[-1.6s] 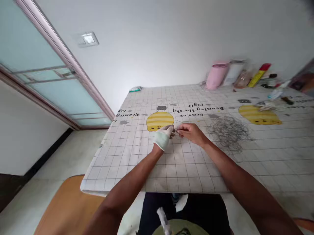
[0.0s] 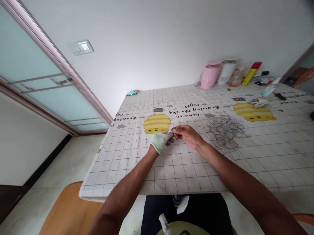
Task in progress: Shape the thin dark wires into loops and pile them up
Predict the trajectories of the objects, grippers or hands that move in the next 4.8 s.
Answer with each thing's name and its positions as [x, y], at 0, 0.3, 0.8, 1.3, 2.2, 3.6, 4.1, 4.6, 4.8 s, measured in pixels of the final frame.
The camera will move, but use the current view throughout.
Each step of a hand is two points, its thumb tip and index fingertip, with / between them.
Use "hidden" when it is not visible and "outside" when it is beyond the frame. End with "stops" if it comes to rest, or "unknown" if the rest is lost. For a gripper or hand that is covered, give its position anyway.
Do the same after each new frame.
thin dark wire loop: [174, 130] [173, 130] [174, 130] [175, 127] [168, 141] [177, 132] [178, 131] [178, 127] [180, 118]
left hand: [174, 131]/[175, 137] [175, 133]/[175, 139] [173, 134]/[173, 142] [165, 130]/[167, 134] [168, 131]/[168, 137] [171, 130]/[173, 132] [176, 133]/[176, 135] [171, 127]/[175, 131] [166, 125]/[171, 130]
right hand: [174, 130]/[175, 134] [172, 131]/[171, 132] [171, 131]/[171, 133] [174, 132]/[174, 133] [170, 141]/[171, 144] [179, 130]/[179, 132] [180, 127]/[179, 129] [182, 125]/[181, 127] [183, 117]/[184, 119]

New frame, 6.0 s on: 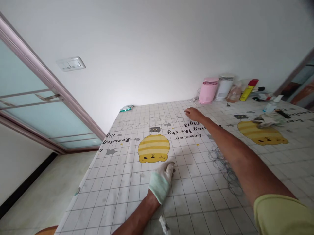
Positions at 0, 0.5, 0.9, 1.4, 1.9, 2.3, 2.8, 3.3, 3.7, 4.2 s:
thin dark wire loop: hidden hidden hidden [237, 144] [269, 154] [300, 164] [239, 209] [222, 229] [230, 208] [182, 157]
left hand: [171, 163]/[176, 165] [173, 163]/[176, 167] [174, 165]/[177, 169] [174, 166]/[177, 172] [175, 166]/[177, 170] [175, 166]/[177, 169] [176, 167]/[177, 167] [176, 168]/[178, 167] [176, 166]/[178, 166] [178, 166]/[177, 159]
right hand: [185, 113]/[184, 113] [223, 139]/[220, 140] [216, 145]/[213, 145] [243, 141]/[239, 140] unknown

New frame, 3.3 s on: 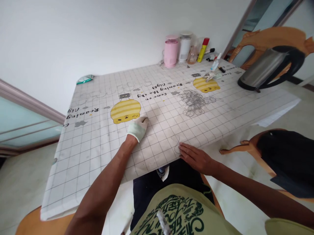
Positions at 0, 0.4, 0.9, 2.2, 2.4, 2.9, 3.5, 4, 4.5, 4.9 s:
thin dark wire loop: [177, 142] [179, 126] [149, 108] [148, 111] [147, 110] [145, 111] [144, 112] [144, 115] [143, 111] [144, 114]
left hand: [147, 120]/[150, 120] [147, 119]/[149, 119] [146, 115]/[147, 112] [144, 118]/[145, 111] [144, 119]/[146, 111] [145, 121]/[145, 112] [144, 113]/[148, 115] [143, 118]/[148, 119] [141, 115]/[144, 112] [142, 117]/[148, 116]
right hand: [185, 159]/[177, 155] [184, 129]/[179, 128] [152, 105]/[152, 108] [149, 108]/[150, 110] [150, 108]/[151, 112] [147, 109]/[148, 115] [145, 111]/[143, 113] [147, 116]/[145, 118] [146, 113]/[142, 110] [147, 115]/[142, 117]

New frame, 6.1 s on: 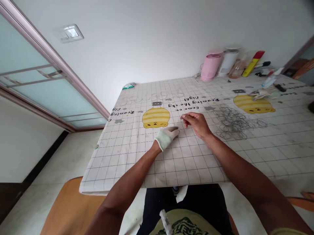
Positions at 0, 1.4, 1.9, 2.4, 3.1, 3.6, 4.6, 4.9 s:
thin dark wire loop: [179, 121] [174, 124] [176, 123] [172, 130] [171, 127] [173, 123] [181, 123] [181, 123]
left hand: [178, 130]/[180, 129] [173, 131]/[175, 134] [172, 127]/[172, 128] [170, 125]/[172, 120] [166, 124]/[168, 119] [165, 119]/[167, 121] [181, 130]/[182, 130] [181, 130]/[181, 132]
right hand: [183, 115]/[182, 119] [177, 122]/[177, 125] [179, 122]/[179, 124] [172, 132]/[174, 135] [177, 127]/[173, 129] [180, 123]/[177, 124] stops

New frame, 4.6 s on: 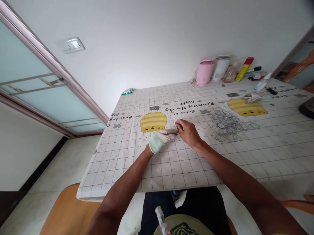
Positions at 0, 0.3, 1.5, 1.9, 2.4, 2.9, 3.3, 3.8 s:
thin dark wire loop: [175, 127] [174, 127] [186, 97] [185, 93] [188, 95] stops
thin dark wire loop: hidden hidden hidden hidden hidden hidden [245, 116] [277, 109]
left hand: [176, 134]/[177, 134] [176, 134]/[177, 135] [170, 130]/[172, 136] stops
right hand: [178, 125]/[176, 128] [177, 127]/[174, 129] [190, 97]/[189, 100] [188, 95]/[187, 96] [210, 95]/[209, 96] unknown

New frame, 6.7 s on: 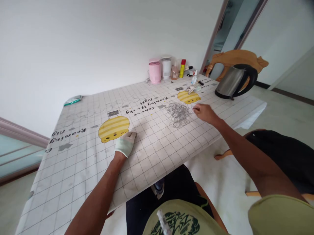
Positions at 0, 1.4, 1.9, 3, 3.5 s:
thin dark wire loop: hidden [196, 110] [167, 134] [165, 158] [145, 122]
left hand: [135, 133]/[138, 136] [135, 133]/[138, 136] [136, 134]/[138, 136] [137, 135]/[139, 137] [142, 123]/[147, 126]

